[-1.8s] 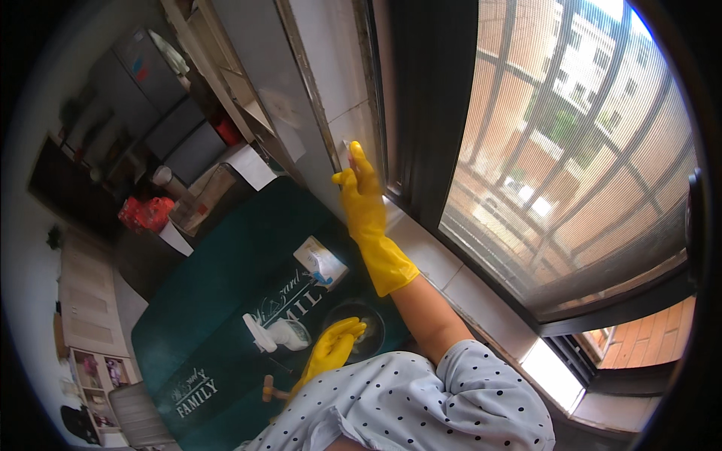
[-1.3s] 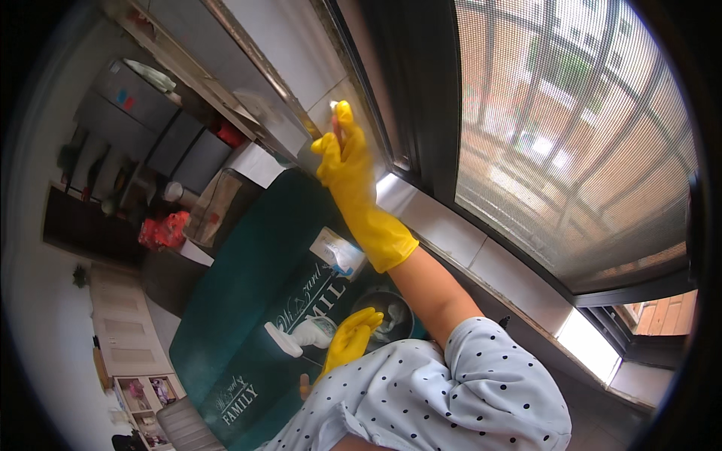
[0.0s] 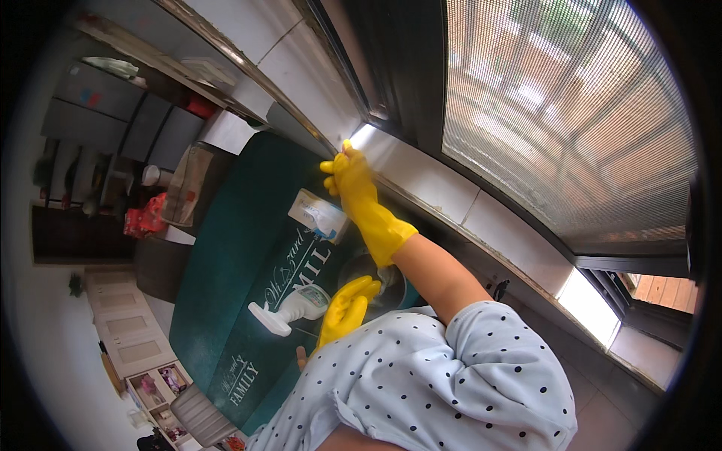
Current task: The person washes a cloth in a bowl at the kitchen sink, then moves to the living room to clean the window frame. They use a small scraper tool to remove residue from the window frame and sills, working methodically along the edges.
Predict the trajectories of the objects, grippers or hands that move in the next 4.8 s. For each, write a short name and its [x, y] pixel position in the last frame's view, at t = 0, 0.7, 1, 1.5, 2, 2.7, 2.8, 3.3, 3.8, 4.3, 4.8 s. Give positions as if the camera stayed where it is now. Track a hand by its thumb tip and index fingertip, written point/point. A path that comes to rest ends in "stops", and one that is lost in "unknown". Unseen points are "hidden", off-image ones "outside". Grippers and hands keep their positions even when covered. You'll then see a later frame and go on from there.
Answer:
small red-handled scraper: [343, 156] [373, 155] [394, 156] [383, 164] [365, 158] [358, 165] [352, 161] [454, 192] [454, 208] [433, 183] [462, 224]
left hand: [359, 300]/[360, 281] [372, 297]/[375, 279] [368, 294]/[370, 274] [365, 297]/[363, 277] [367, 299]/[364, 277] [372, 302]/[373, 283] [374, 302]/[374, 285] [379, 315]/[379, 296] [375, 313]/[375, 293] [368, 312]/[368, 292] [381, 318]/[387, 298]
right hand: [347, 144]/[334, 155] [374, 155]/[374, 151] [387, 155]/[388, 148] [382, 165]/[380, 155] [365, 157]/[365, 149] [356, 165]/[359, 157] [357, 165]/[359, 158] [447, 188]/[446, 178] [460, 207]/[448, 194] [431, 185]/[427, 172] [468, 225]/[460, 209]

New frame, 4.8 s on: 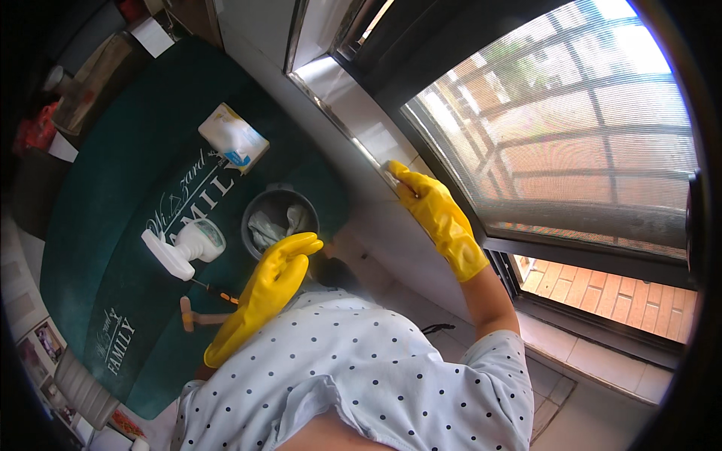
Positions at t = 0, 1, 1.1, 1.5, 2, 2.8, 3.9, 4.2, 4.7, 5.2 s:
small red-handled scraper: [397, 180] [483, 301] [483, 299] [467, 270] [472, 266] [472, 277] [464, 270] [466, 270] stops
left hand: [300, 264]/[308, 242] [400, 296]/[405, 278] [409, 301]/[414, 283] [404, 299]/[410, 281] [394, 278]/[400, 259] [405, 263]/[414, 245] [398, 269]/[407, 250] stops
right hand: [403, 183]/[399, 167] [484, 307]/[483, 295] [483, 303]/[482, 289] [466, 273]/[467, 258] [470, 265]/[470, 250] [472, 283]/[468, 270] [467, 281]/[463, 265] stops

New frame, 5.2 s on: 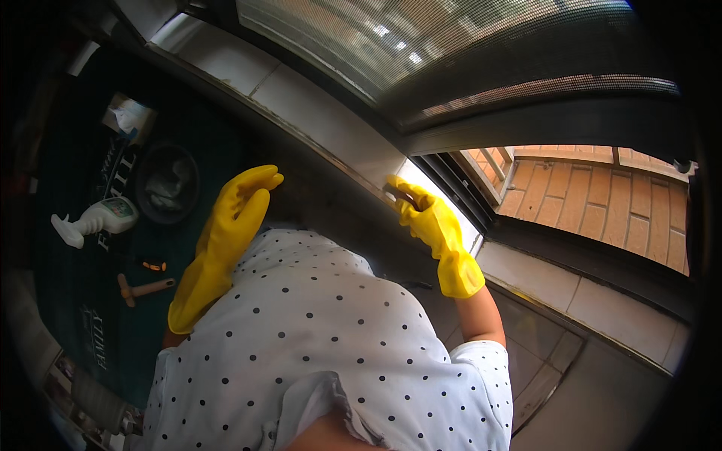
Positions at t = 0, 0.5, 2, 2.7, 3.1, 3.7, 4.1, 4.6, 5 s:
small red-handled scraper: [398, 194] [394, 192] [395, 193] [377, 177] [311, 120] [254, 88] [238, 82] [236, 81] [308, 143]
right hand: [399, 203]/[393, 184] [394, 201]/[388, 181] [399, 193]/[397, 212] [386, 176]/[376, 195] [313, 114]/[309, 139] [253, 81]/[256, 110] [241, 74]/[246, 103] [235, 74]/[247, 103] [403, 149]/[386, 164]

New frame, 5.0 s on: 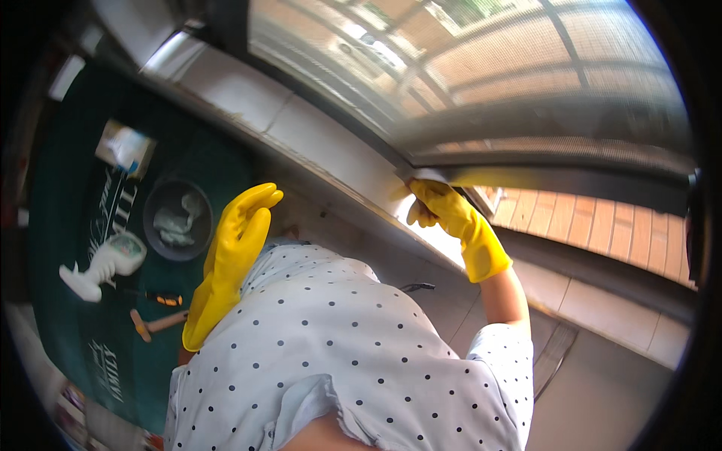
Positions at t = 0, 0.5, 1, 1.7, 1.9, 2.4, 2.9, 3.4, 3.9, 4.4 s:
small red-handled scraper: [330, 181] [420, 262] [419, 232] [449, 240] [434, 231] [433, 233] [433, 238] stops
left hand: [265, 218]/[270, 194] [406, 255]/[403, 260] [427, 238]/[420, 237] [450, 238]/[436, 243] [439, 230]/[429, 228] [428, 236]/[437, 230] [428, 242]/[437, 237] [424, 244]/[431, 242] stops
right hand: [416, 183]/[398, 195] [418, 273]/[398, 271] [465, 317]/[446, 309] [480, 360]/[474, 346] [480, 357]/[476, 343] [477, 350]/[472, 337] [474, 348]/[469, 336] [475, 354]/[470, 338] stops

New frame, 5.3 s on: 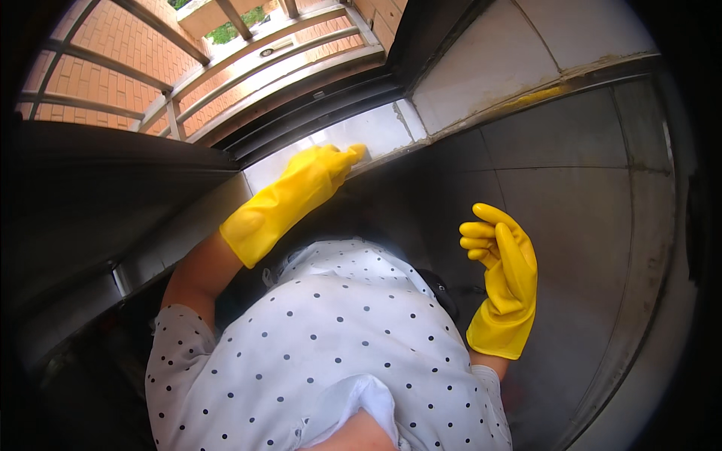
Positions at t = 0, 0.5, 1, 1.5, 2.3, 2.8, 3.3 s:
small red-handled scraper: [360, 159] [373, 152] [390, 143] [413, 131] [392, 118] [578, 15] hidden
left hand: [342, 168]/[341, 162] [398, 142]/[409, 131] [413, 133]/[423, 121] [404, 137]/[424, 135] [391, 123]/[415, 114] [574, 8]/[568, 37] unknown
right hand: [507, 224]/[481, 210] [515, 239]/[492, 221] [514, 246]/[491, 230] [426, 195]/[422, 179] [396, 182]/[384, 171] [625, 311]/[625, 282] [585, 307]/[585, 284]

